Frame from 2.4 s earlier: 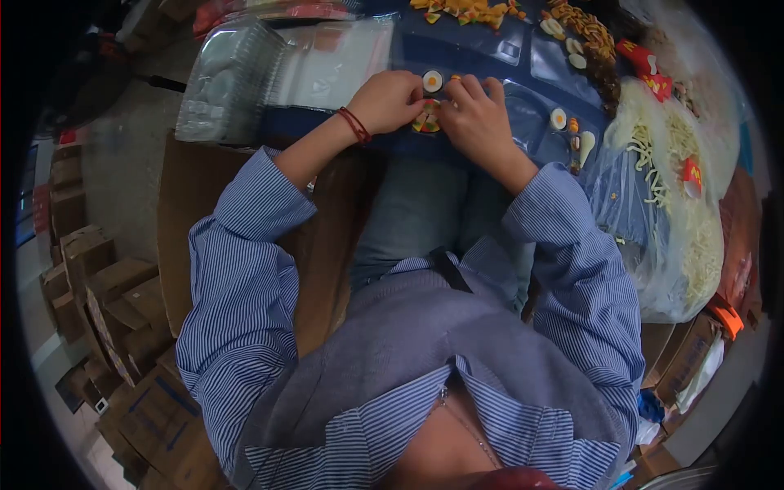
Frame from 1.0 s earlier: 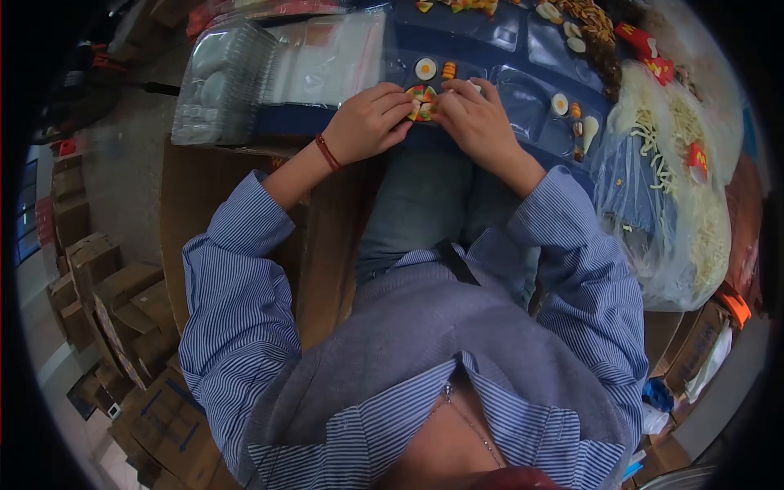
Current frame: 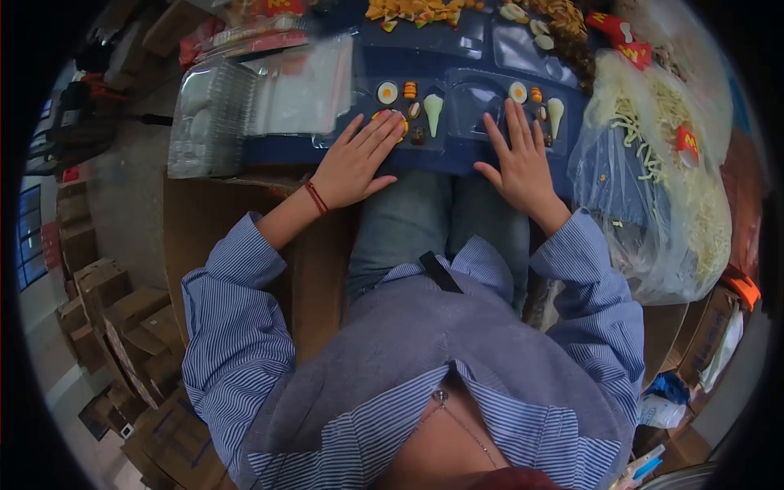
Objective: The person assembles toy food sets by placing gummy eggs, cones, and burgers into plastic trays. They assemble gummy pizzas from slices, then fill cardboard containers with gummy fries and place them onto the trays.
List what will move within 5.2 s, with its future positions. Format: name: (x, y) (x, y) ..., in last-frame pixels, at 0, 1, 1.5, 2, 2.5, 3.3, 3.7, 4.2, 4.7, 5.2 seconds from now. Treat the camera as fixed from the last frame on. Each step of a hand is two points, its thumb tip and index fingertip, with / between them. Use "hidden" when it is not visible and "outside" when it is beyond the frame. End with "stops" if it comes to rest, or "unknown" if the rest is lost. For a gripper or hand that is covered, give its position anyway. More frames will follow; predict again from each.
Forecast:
gummy pizza slice: hidden (384, 37) (517, 102) (506, 135) stops
gummy pizza slice: hidden hidden (529, 104) (512, 135) stops
left hand: (392, 176)/(403, 126) (384, 35)/(381, 30) (517, 128)/(513, 117) (501, 149)/(509, 133) (457, 64)/(458, 52) (511, 122)/(505, 110) (508, 135)/(510, 123) (487, 90)/(483, 83) (466, 35)/(460, 27) (506, 72)/(499, 62)
right hand: (480, 162)/(488, 114) (428, 28)/(423, 20) (539, 111)/(541, 108) (525, 134)/(531, 132) (448, 28)/(449, 26) (528, 126)/(533, 120) (530, 128)/(534, 124) (460, 23)/(462, 19) (509, 72)/(510, 67) (528, 127)/(523, 117)

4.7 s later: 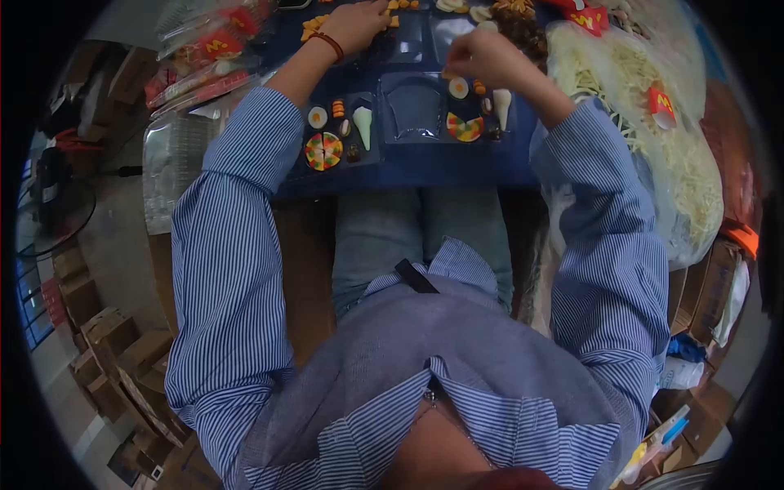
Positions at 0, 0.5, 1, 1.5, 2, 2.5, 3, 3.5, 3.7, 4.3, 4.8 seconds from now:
red cardboard fries carton: (662, 105) (662, 105) (662, 105) (662, 105) (662, 105) (662, 105) (662, 105) (662, 105) (663, 104) (596, 91) (545, 171)
gummy pizza slice: hidden (444, 69) (455, 112) (459, 115) (463, 116) (463, 116) (463, 116) (463, 116) (463, 116) hidden hidden
left hand: (399, 40)/(393, 33) (446, 71)/(437, 62) (457, 110)/(455, 103) (447, 138)/(460, 121) (443, 166)/(462, 110) (382, 167)/(364, 94) (459, 172)/(457, 102) (383, 139)/(357, 84) (493, 147)/(500, 81) (582, 100)/(608, 72) (540, 192)/(561, 136)
right hand: (452, 68)/(453, 63) (481, 123)/(473, 113) (488, 130)/(477, 120) (499, 126)/(479, 116) (480, 165)/(488, 116) (460, 160)/(466, 115) (471, 161)/(475, 113) (633, 135)/(632, 142) (671, 115)/(668, 126) (615, 114)/(612, 101) (612, 128)/(612, 125)

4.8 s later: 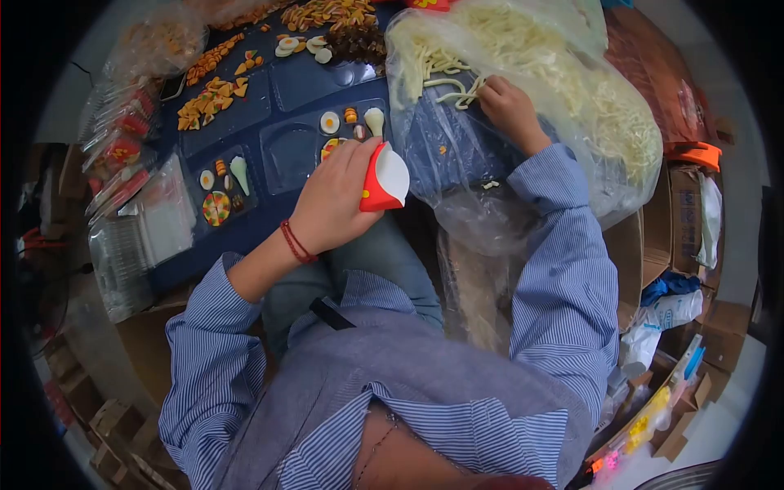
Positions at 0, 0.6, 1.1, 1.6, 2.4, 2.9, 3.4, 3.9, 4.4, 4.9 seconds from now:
red cardboard fries carton: (382, 180) (393, 189) (391, 187) (417, 191) (411, 195) (399, 200) (425, 197) (409, 146) (371, 124) (383, 127)
bunch of pale gummy fries: hidden hidden hidden hidden hidden (477, 118) (468, 138) (440, 91) (374, 92) (387, 111)
left hand: (386, 203)/(384, 139) (392, 214)/(389, 146) (394, 212)/(389, 147) (417, 215)/(416, 153) (418, 222)/(414, 164) (405, 227)/(401, 170) (431, 224)/(428, 168) (418, 168)/(398, 118) (388, 142)/(343, 90) (394, 143)/(362, 94)
right hand: (484, 99)/(483, 96) (464, 89)/(462, 81) (498, 74)/(495, 71) (495, 83)/(491, 78) (474, 61)/(484, 59) (482, 127)/(487, 119) (471, 148)/(479, 136) (439, 101)/(455, 89) (377, 81)/(365, 82) (391, 116)/(387, 106)

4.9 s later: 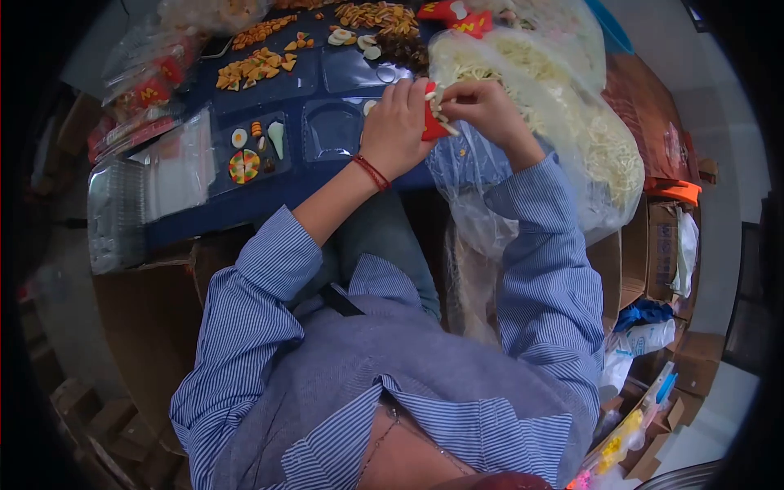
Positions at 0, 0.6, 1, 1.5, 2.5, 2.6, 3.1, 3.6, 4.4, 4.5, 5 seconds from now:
red cardboard fries carton: (434, 116) (444, 127) (387, 140) (297, 175) (198, 163) (196, 172) (206, 171) (213, 168) (220, 158) stops
bunch of pale gummy fries: (439, 104) (447, 119) (391, 120) (299, 152) (191, 146) (196, 146) (201, 149) (206, 147) (215, 146) stops
left hand: (437, 133)/(424, 85) (449, 144)/(445, 86) (400, 149)/(375, 82) (322, 175)/(292, 135) (217, 155)/(176, 151) (215, 163)/(171, 158) (222, 171)/(188, 161) (220, 169)/(192, 156) (361, 93)/(356, 62) (408, 76)/(411, 49) (434, 17)/outside
right hand: (442, 109)/(437, 101) (478, 99)/(479, 95) (457, 96)/(461, 96) (463, 108)/(469, 105) (214, 123)/(210, 123) (218, 116)/(215, 114) (207, 138)/(203, 131) (212, 147)/(210, 151) (512, 96)/(530, 87) (501, 89)/(520, 79) (504, 82)/(503, 78)

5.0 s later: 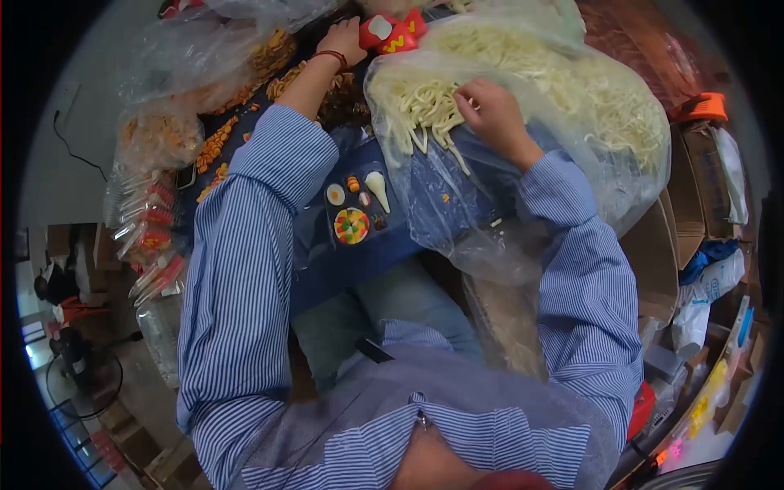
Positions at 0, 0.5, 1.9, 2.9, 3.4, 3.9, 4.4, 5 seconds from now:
red cardboard fries carton: (376, 32) (380, 26) (339, 123) (362, 163) (357, 174) (370, 162) (372, 146) (361, 133)
red cardboard fries carton: hidden hidden (449, 45) (414, 71) stops
left hand: (362, 47)/(359, 16) (383, 37)/(367, 8) (343, 138)/(310, 107) (362, 174)/(337, 143) (359, 183)/(339, 152) (373, 171)/(348, 140) (372, 149)/(354, 114) (366, 147)/(343, 106)
right hand: (454, 98)/(453, 93) (387, 30)/(394, 25) (426, 71)/(433, 68) (369, 168)/(373, 162) (359, 187)/(365, 182) (368, 169)/(371, 165) (371, 148)/(374, 141) (420, 123)/(418, 118)

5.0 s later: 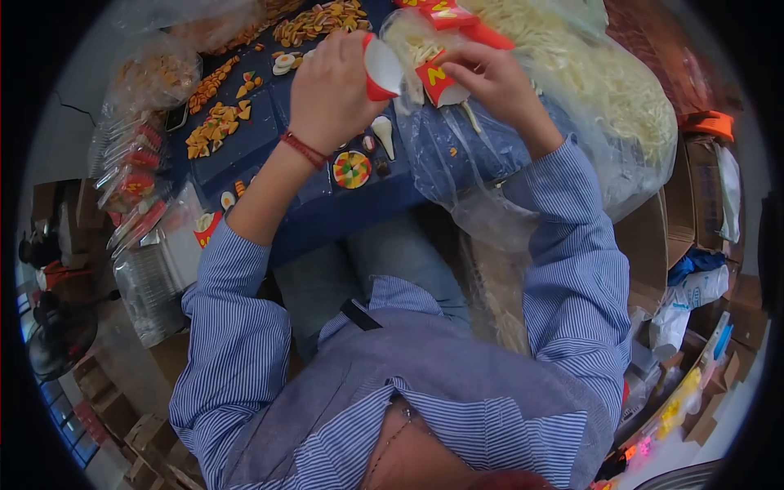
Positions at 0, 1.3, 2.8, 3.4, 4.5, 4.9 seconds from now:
red cardboard fries carton: (380, 69) (462, 40) (425, 133) (445, 118) (412, 215) (435, 225)
red cardboard fries carton: hidden hidden (451, 137) (511, 31) stops
left hand: (382, 85)/(366, 38) (443, 50)/(456, 8) (404, 136)/(406, 94) (438, 129)/(445, 88) (418, 232)/(412, 173) (440, 243)/(436, 187)
right hand: (444, 67)/(441, 64) (465, 44)/(471, 43) (478, 126)/(492, 145) (476, 67)/(472, 58) (487, 114)/(484, 109) (466, 145)/(479, 145)

